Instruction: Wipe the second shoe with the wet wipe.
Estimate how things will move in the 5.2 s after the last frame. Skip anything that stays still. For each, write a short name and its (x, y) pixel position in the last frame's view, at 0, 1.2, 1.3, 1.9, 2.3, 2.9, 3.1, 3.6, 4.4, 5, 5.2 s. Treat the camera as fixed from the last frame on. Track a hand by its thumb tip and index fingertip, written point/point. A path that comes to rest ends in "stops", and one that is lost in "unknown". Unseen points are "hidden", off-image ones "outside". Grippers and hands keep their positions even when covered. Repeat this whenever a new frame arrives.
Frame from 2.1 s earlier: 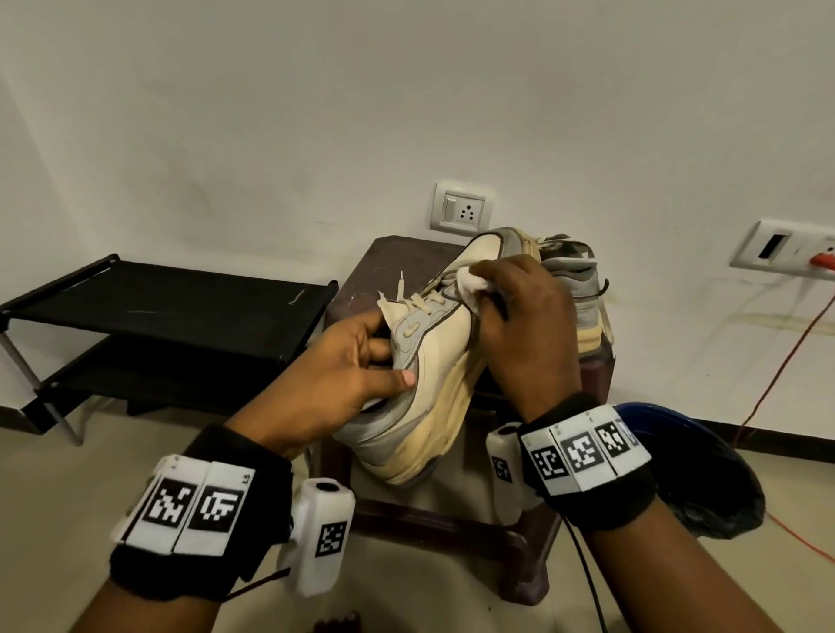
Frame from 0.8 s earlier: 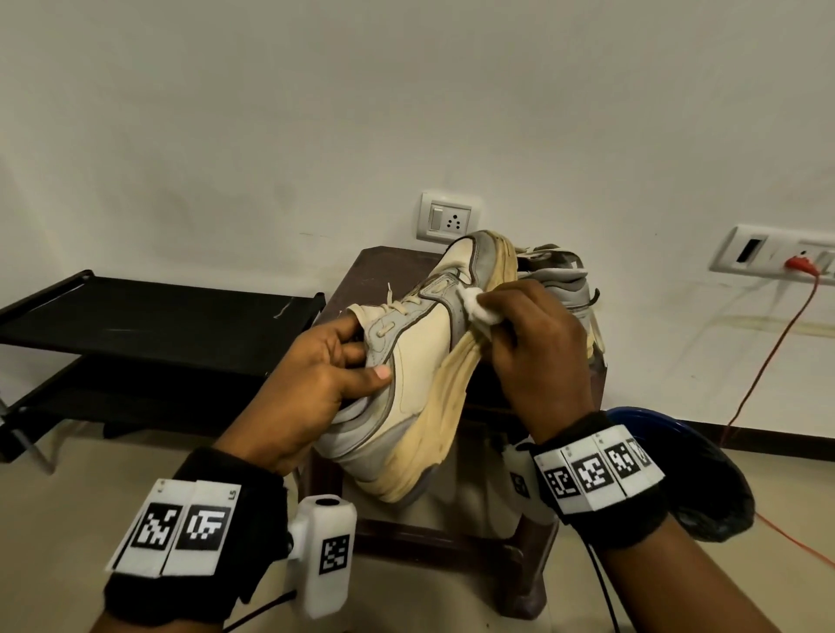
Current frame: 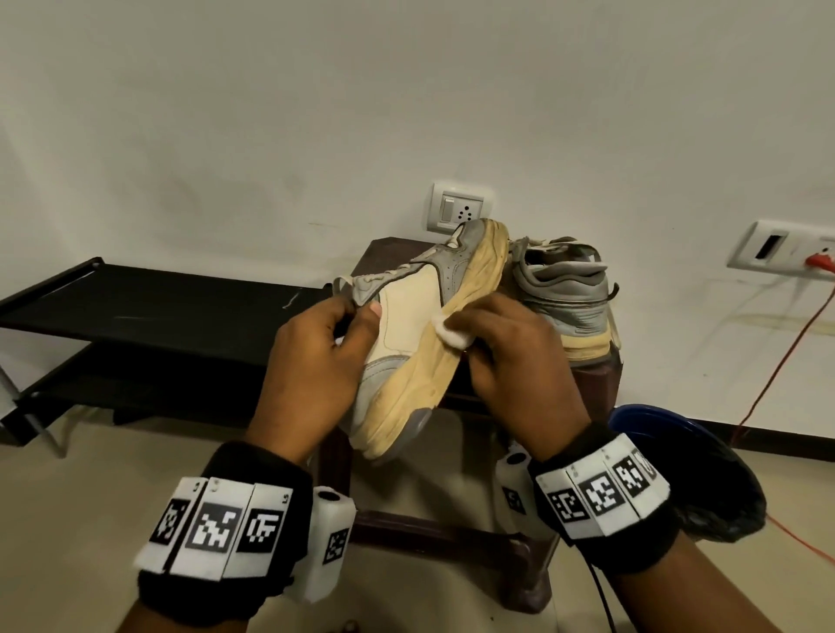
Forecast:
grey and cream sneaker: (415, 326) (444, 306) (439, 306) (442, 305) (433, 293) (424, 301) (421, 304) (439, 311) (469, 296) (453, 272) (460, 283)
white wet wipe: (453, 332) (446, 339) (428, 379) (465, 327) (442, 321) (422, 367) (441, 354) (485, 327) (509, 356) (515, 317) (552, 242)
left hand: (373, 300)/(382, 313) (421, 291)/(433, 293) (413, 285)/(421, 295) (421, 292)/(395, 288) (385, 300)/(361, 306) (391, 348)/(381, 325) (404, 344)/(394, 323) (422, 379)/(430, 321) (476, 353)/(485, 267) (500, 357)/(490, 239) (535, 391)/(528, 217)
right hand: (462, 341)/(445, 325) (455, 346)/(438, 328) (446, 376)/(423, 361) (471, 331)/(462, 320) (448, 322)/(442, 313) (435, 371)/(416, 353) (443, 369)/(434, 350) (492, 335)/(476, 316) (529, 362)/(510, 335) (527, 322)/(524, 289) (570, 249)/(562, 219)

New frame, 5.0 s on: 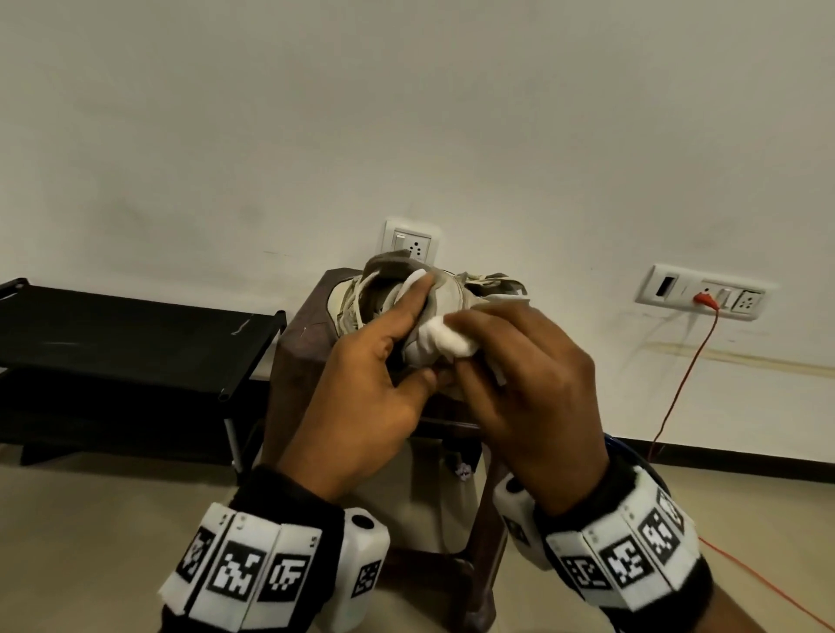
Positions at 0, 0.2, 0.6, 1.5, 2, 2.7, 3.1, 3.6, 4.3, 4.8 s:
grey and cream sneaker: (398, 300) (401, 309) (431, 391) (392, 407) (392, 408) (382, 418) (379, 438) (409, 458) (435, 474) (425, 427)
white wet wipe: (447, 338) (473, 279) (450, 320) (422, 388) (430, 369) (424, 342) (447, 354) (461, 379) (473, 353) (436, 381)
left hand: (437, 373)/(428, 274) (462, 399)/(452, 259) (456, 416)/(433, 320) (395, 389)/(385, 356) (395, 370)/(380, 358) (388, 370)/(364, 369) (391, 380)/(396, 362) (406, 393)/(432, 371) (431, 411)/(455, 382) (414, 420)/(434, 345)
right hand: (457, 342)/(454, 315) (486, 284)/(480, 262) (458, 333)/(453, 305) (440, 393)/(420, 368) (442, 378)/(433, 359) (435, 348)/(433, 330) (446, 368)/(444, 349) (468, 390)/(466, 368) (474, 367)/(471, 345) (441, 384)/(437, 366)

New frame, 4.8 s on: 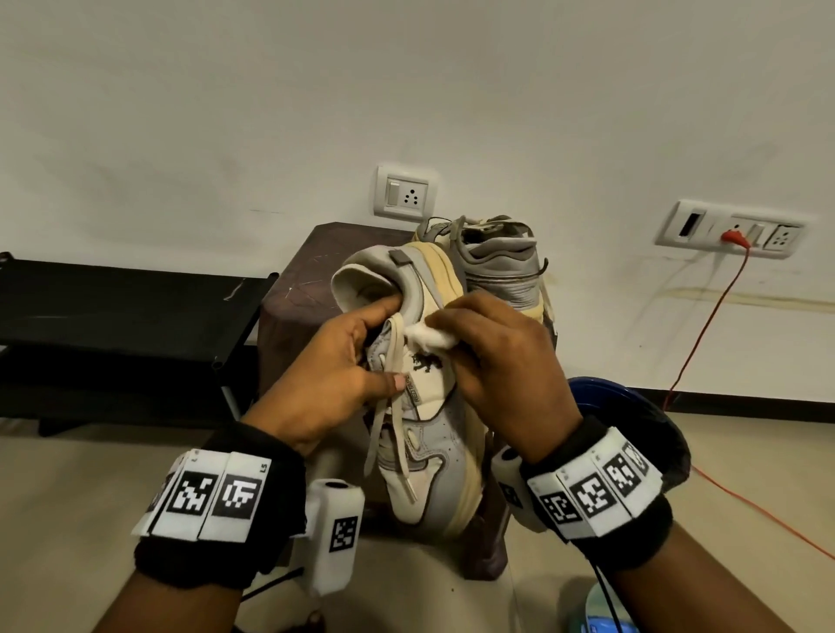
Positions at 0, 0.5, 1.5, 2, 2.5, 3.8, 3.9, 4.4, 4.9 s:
grey and cream sneaker: (417, 389) (390, 372) (403, 372) (408, 374) (417, 354) (393, 343) (389, 345) (389, 344) (375, 344)
white wet wipe: (428, 338) (385, 398) (443, 291) (442, 321) (453, 331) (433, 363) (426, 383) (406, 425) (415, 379)
left hand: (406, 382)/(425, 297) (388, 338)/(391, 268) (377, 312)/(381, 279) (395, 327)/(394, 304) (395, 296)/(394, 275) (378, 279)/(375, 278) (376, 276)/(373, 278) (374, 274)/(368, 283) (344, 268)/(348, 265)
right hand: (435, 341)/(429, 322) (394, 399)/(386, 380) (445, 298)/(446, 282) (441, 331)/(435, 313) (454, 342)/(444, 322) (445, 367)/(424, 351) (442, 378)/(418, 364) (422, 422)/(391, 413) (428, 369)/(403, 356)

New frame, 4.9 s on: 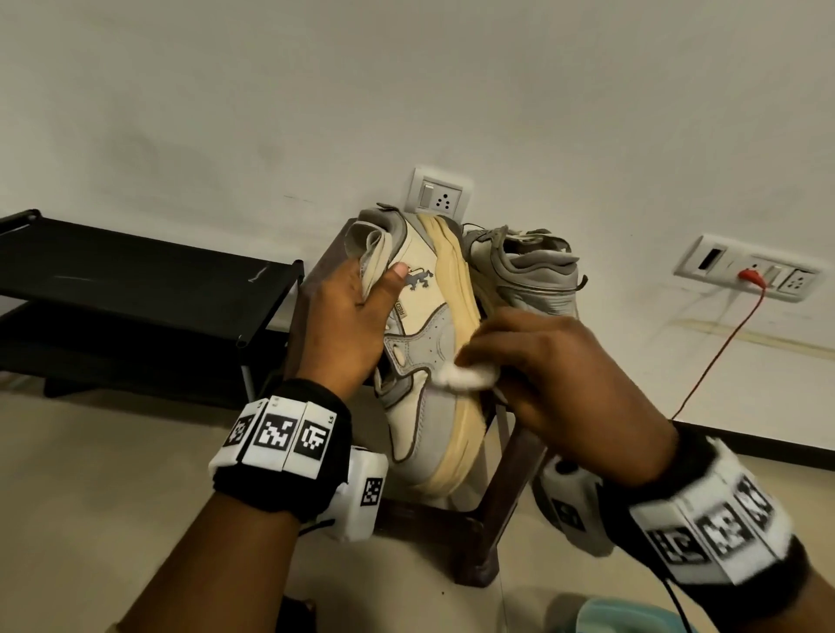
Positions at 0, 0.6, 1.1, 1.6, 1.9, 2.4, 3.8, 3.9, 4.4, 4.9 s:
grey and cream sneaker: (420, 339) (419, 332) (408, 326) (415, 319) (433, 326) (452, 319) (412, 275) (412, 274) (414, 282) (412, 292)
white wet wipe: (463, 377) (492, 395) (483, 335) (469, 338) (470, 343) (471, 340) (466, 356) (489, 324) (494, 318) (479, 346)
left hand: (400, 263)/(402, 260) (375, 248)/(376, 267) (357, 246)/(352, 257) (407, 253)/(393, 245) (428, 332)/(435, 253) (460, 342)/(449, 334) (456, 283)/(459, 300) (462, 287)/(459, 293) (459, 355)/(450, 319) (445, 368)/(438, 336)
right hand: (477, 369)/(454, 353) (511, 394)/(484, 367) (485, 345)/(473, 325) (478, 340)/(471, 323) (473, 350)/(463, 328) (478, 344)/(465, 328) (467, 372)/(466, 363) (490, 332)/(492, 321) (491, 327)/(488, 316) (485, 355)/(475, 345)

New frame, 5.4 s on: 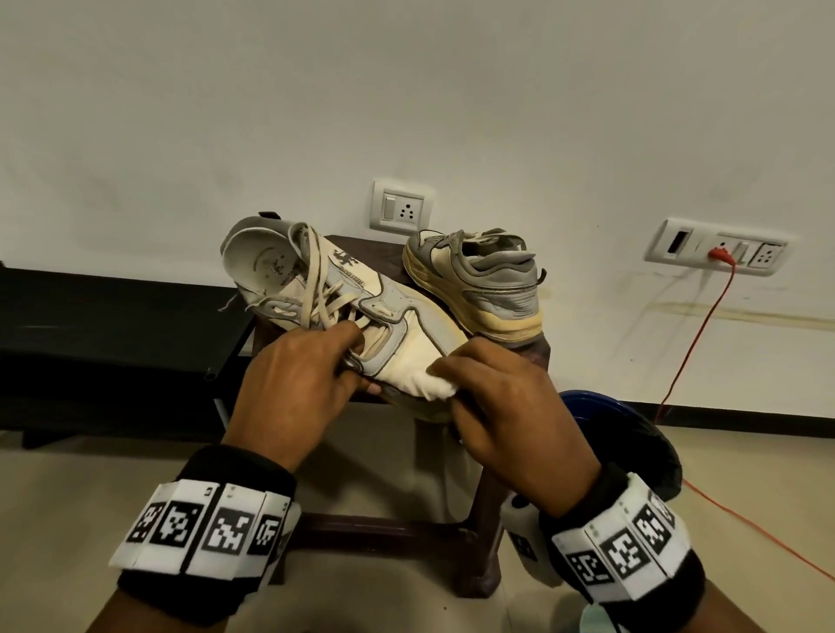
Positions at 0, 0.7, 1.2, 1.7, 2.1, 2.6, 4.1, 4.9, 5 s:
grey and cream sneaker: (350, 307) (331, 318) (356, 352) (373, 410) (376, 424) (389, 421) (388, 297) (374, 304) (370, 299)
white wet wipe: (433, 384) (487, 300) (435, 345) (397, 369) (394, 372) (413, 368) (407, 379) (418, 260) (407, 257)
left hand: (373, 373)/(364, 342) (387, 371)/(344, 351) (420, 375)/(357, 394) (391, 378)/(361, 395) (393, 371)/(363, 398) (386, 350)/(359, 393) (400, 225)/(376, 243) (373, 253)/(378, 271) (371, 251)/(371, 270)
right hand: (449, 388)/(430, 366) (512, 306)/(501, 282) (455, 354)/(444, 326) (404, 382)/(397, 358) (398, 389)/(387, 362) (416, 378)/(411, 355) (407, 372)/(398, 347) (424, 256)/(419, 249) (418, 254)/(413, 245)

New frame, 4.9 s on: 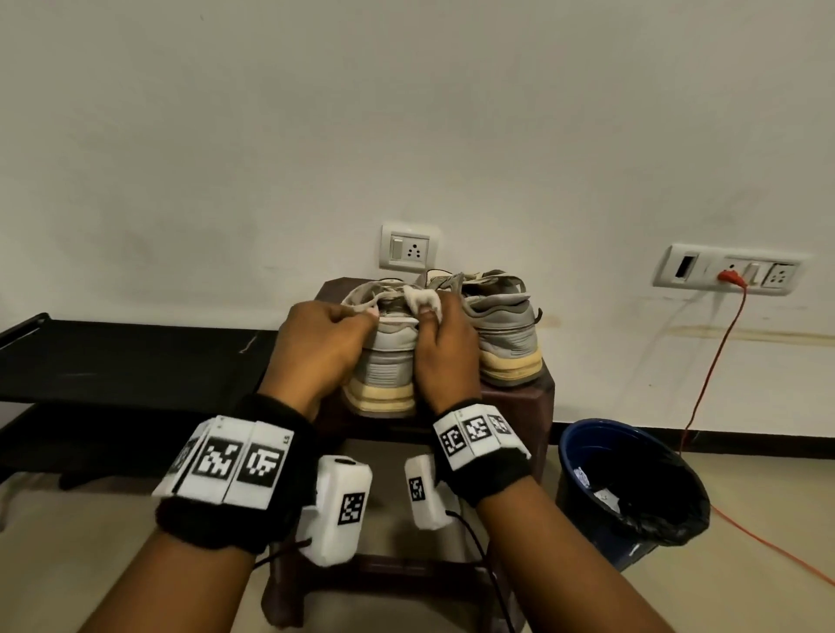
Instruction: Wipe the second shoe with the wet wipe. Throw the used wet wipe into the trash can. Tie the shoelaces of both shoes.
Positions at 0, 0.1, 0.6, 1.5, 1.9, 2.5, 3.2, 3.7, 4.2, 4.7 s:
grey and cream sneaker: (382, 346) (378, 341) (376, 327) stops
grey and cream sneaker: (498, 326) (498, 326) (498, 326) (498, 326) (498, 326) (498, 326) (498, 326) (498, 326) (468, 316) (471, 331)
white wet wipe: (423, 301) (413, 298) (522, 390) (619, 487) (608, 497) stops
left hand: (375, 306)/(380, 323) (374, 304)/(374, 320) (519, 424)/(527, 375) (630, 452)/(631, 454) (614, 458)/(603, 455) (708, 306)/(680, 302) (529, 217)/(512, 226) (458, 220)/(455, 227) (473, 270)/(460, 270) (460, 288)/(449, 292)
right hand: (425, 303)/(420, 296) (419, 302)/(415, 293) (541, 420)/(544, 405) (662, 476)/(663, 463) (666, 474)/(660, 470) (719, 321)/(726, 315) (589, 208)/(576, 200) (515, 223)/(518, 213) (522, 289)/(518, 283) (510, 301)/(514, 308)

